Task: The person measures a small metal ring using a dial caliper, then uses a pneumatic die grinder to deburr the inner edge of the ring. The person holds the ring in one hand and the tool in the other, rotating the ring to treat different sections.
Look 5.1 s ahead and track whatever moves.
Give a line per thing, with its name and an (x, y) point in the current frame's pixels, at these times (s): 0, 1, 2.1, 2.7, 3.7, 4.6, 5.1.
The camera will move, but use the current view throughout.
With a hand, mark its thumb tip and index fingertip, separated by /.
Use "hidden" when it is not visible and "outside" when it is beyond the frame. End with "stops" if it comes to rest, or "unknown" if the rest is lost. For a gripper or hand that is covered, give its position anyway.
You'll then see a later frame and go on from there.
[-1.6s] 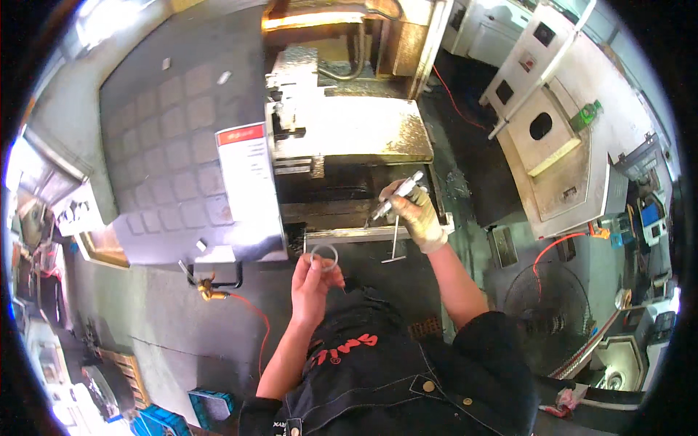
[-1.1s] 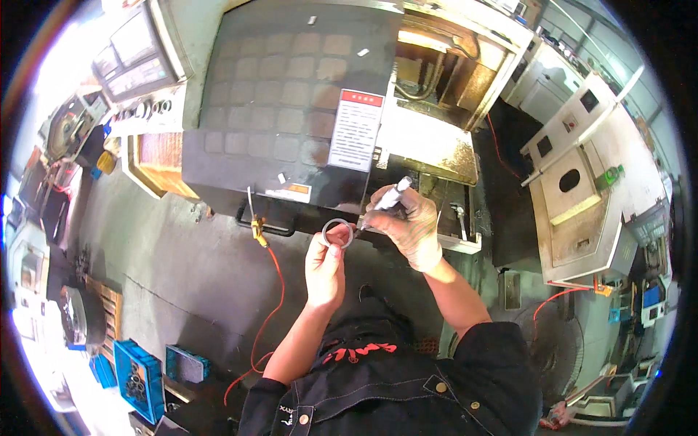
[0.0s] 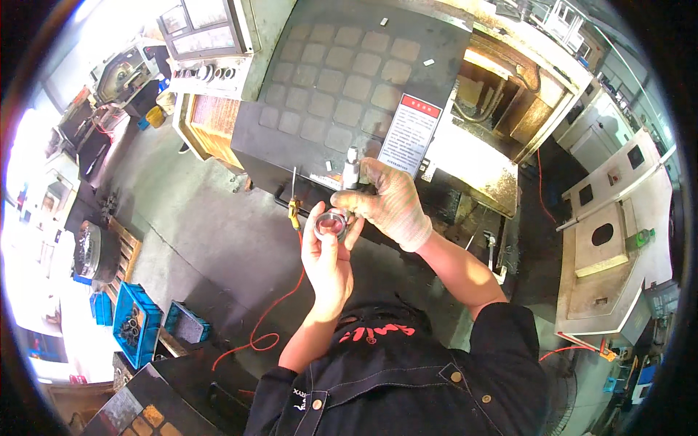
small metal ring: (330, 226) (335, 223) (338, 228) (342, 230) (348, 227) stops
silver micrometer with green frame: (350, 187) (359, 189) (360, 198) (360, 201) (364, 197) (373, 192) (368, 196)
left hand: (325, 231)/(319, 204) (323, 222)/(334, 202) (335, 232)/(332, 210) (336, 234)/(337, 211) (336, 231)/(345, 206) stops
right hand: (338, 201)/(344, 187) (356, 191)/(349, 174) (360, 198)/(355, 188) (360, 207)/(353, 186) (371, 198)/(355, 180) (383, 185)/(362, 179) (376, 186)/(355, 177)

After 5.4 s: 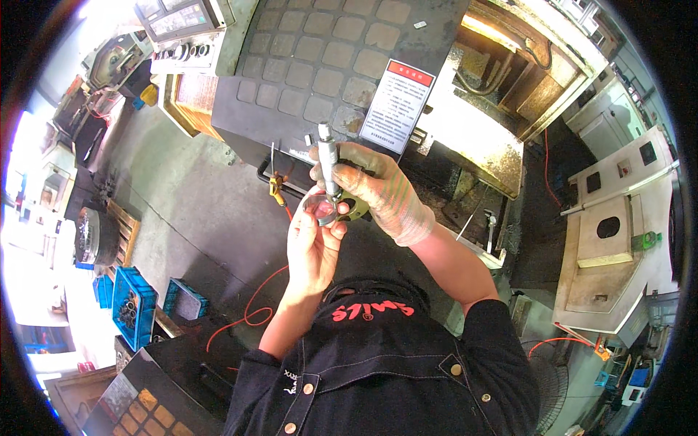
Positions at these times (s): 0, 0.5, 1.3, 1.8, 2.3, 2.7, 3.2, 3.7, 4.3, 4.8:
silver micrometer with green frame: (330, 175) (330, 177) (333, 177) (332, 179) (336, 179) (337, 179) (340, 181) (341, 184) stops
left hand: (296, 214)/(318, 190) (306, 217)/(318, 187) (311, 215)/(319, 188) (309, 220)/(321, 192) (310, 220)/(321, 192) (311, 220)/(322, 192) (316, 220)/(325, 193) (315, 222)/(325, 196) (317, 224)/(326, 197) (321, 221)/(328, 195)
right hand: (334, 169)/(317, 158) (333, 168)/(318, 160) (344, 163)/(320, 160) (341, 167)/(318, 162) (344, 168)/(325, 162) (347, 168)/(324, 162) (344, 171)/(325, 164) (352, 166)/(326, 163) (348, 174)/(329, 166) (355, 173)/(333, 163)

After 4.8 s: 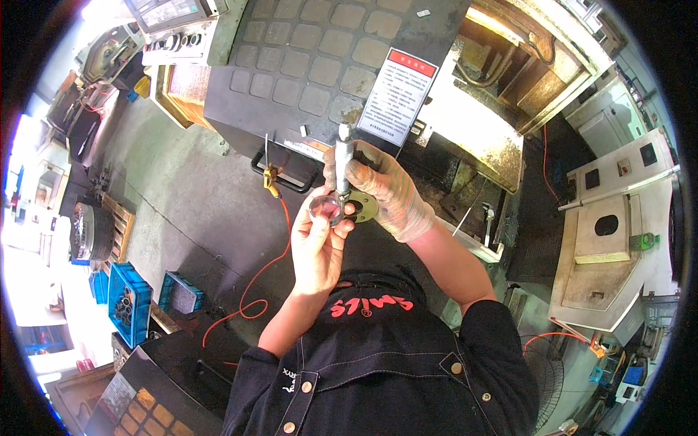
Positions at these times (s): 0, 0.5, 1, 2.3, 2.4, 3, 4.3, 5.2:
small metal ring: (326, 210) (328, 210) (327, 207) (305, 273) (305, 276) (306, 304) (322, 298) (322, 299)
silver micrometer with green frame: (344, 178) (346, 177) (344, 175) (317, 245) (315, 248) (316, 267) (334, 261) (333, 261)
left hand: (317, 218)/(324, 189) (319, 214)/(324, 186) (310, 205)/(327, 187) (293, 269)/(306, 259) (293, 274)/(305, 264) (300, 306)/(299, 291) (316, 301)/(316, 285) (313, 302)/(316, 285)
right hand: (353, 167)/(329, 157) (355, 168)/(331, 158) (351, 157)/(331, 154) (324, 224)/(307, 229) (323, 229)/(305, 234) (318, 250)/(302, 257) (340, 244)/(320, 250) (339, 243)/(319, 252)

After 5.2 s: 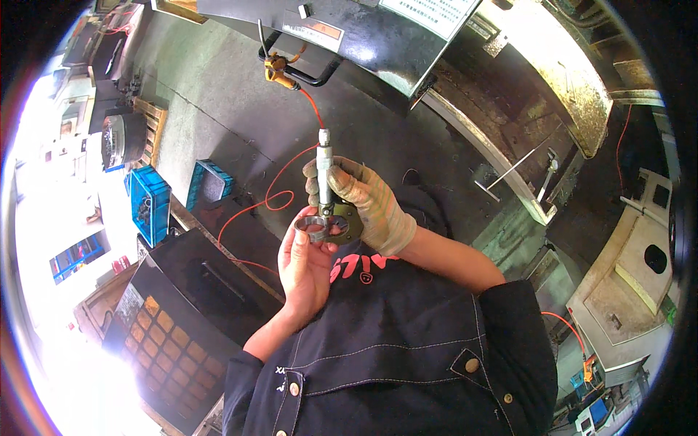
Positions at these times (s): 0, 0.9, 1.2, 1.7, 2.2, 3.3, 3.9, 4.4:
small metal ring: (312, 228) (310, 223) (311, 221) (311, 222) (315, 219) (311, 199) (302, 170) (304, 168)
silver micrometer with green frame: (325, 187) (323, 182) (322, 181) (323, 182) hidden (318, 161) (291, 129) (294, 129)
left hand: (296, 233)/(310, 208) (295, 227)/(309, 202) (294, 226)/(309, 202) (296, 223)/(315, 203) (298, 222)/(317, 201) (296, 208)/(313, 178) (280, 178)/(305, 145) (280, 174)/(309, 145)

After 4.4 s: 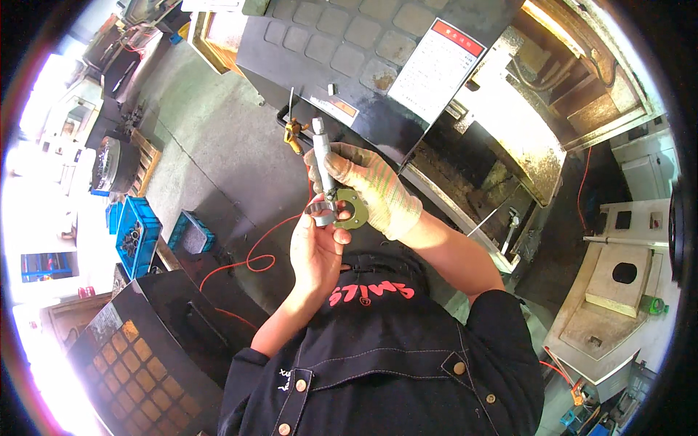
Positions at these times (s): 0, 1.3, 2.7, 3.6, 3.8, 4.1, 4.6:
small metal ring: (320, 213) (326, 216) (330, 220) (341, 222) stops
silver micrometer with green frame: (327, 175) (333, 180) (341, 186) (351, 188) stops
left hand: (301, 213)/(324, 195) (302, 212)/(333, 201) (309, 214)/(331, 206) (319, 214)/(341, 211) stops
right hand: (328, 156)/(312, 160) (338, 158)/(320, 162) (353, 162)/(329, 164) (365, 167)/(343, 166) stops

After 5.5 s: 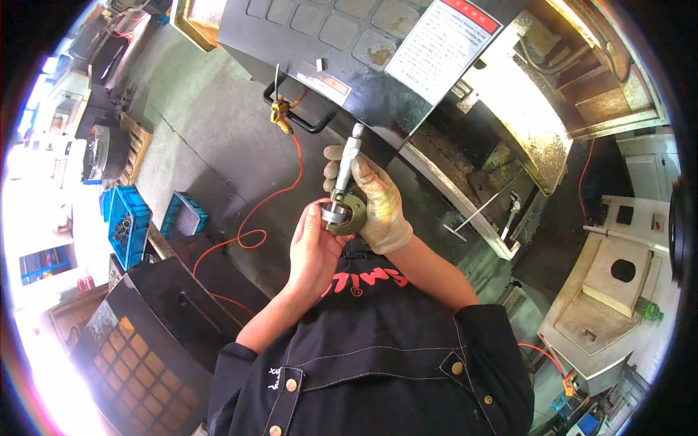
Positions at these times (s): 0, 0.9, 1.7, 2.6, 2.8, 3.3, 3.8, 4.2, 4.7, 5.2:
right hand: (364, 158)/(333, 154) (358, 159)/(333, 158) (355, 162)/(336, 158) (354, 162)/(335, 159) (350, 162)/(333, 160) (357, 159)/(338, 156) stops

